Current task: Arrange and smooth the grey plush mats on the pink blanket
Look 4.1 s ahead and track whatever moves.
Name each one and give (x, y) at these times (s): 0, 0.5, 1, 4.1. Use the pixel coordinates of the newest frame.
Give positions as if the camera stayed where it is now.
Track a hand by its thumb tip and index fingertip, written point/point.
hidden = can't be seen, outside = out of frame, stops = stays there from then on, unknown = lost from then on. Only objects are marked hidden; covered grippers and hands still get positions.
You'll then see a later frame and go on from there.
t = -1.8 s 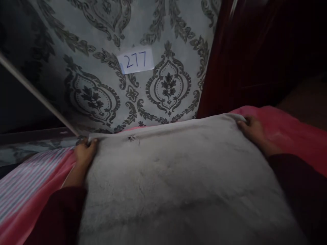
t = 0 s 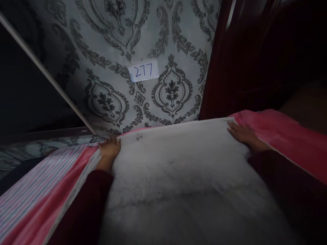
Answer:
grey plush mat: (184, 191) (200, 220) stops
right hand: (229, 126)/(228, 122) (206, 168)/(199, 155) (275, 184)/(268, 165) outside/(281, 241)

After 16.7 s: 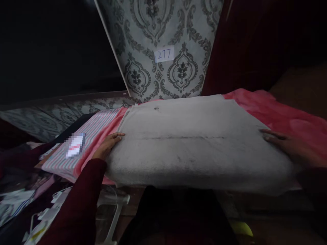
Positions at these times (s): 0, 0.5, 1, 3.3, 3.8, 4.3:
grey plush mat: (186, 141) (184, 140) (179, 143) (187, 152) (186, 147) (186, 143)
left hand: (123, 139)/(124, 136) (126, 137)/(125, 134) (122, 134)/(119, 132) (60, 134)/(60, 130) unknown
right hand: (263, 136)/(259, 131) (263, 134)/(257, 129) (271, 131)/(268, 126) unknown

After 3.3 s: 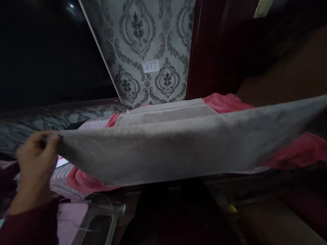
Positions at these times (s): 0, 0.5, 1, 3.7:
grey plush mat: (176, 146) (177, 144) (177, 142) (180, 130)

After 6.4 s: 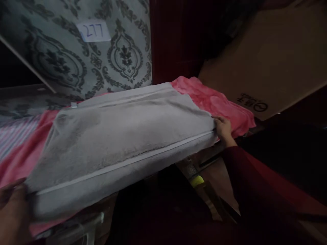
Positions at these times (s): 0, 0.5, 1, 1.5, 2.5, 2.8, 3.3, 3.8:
right hand: (214, 120)/(211, 118) (215, 120)/(213, 118) (193, 134)/(190, 131) (162, 146)/(156, 145) (164, 153)/(160, 151) (164, 153)/(158, 152) (188, 138)/(183, 133) (196, 136)/(189, 133)

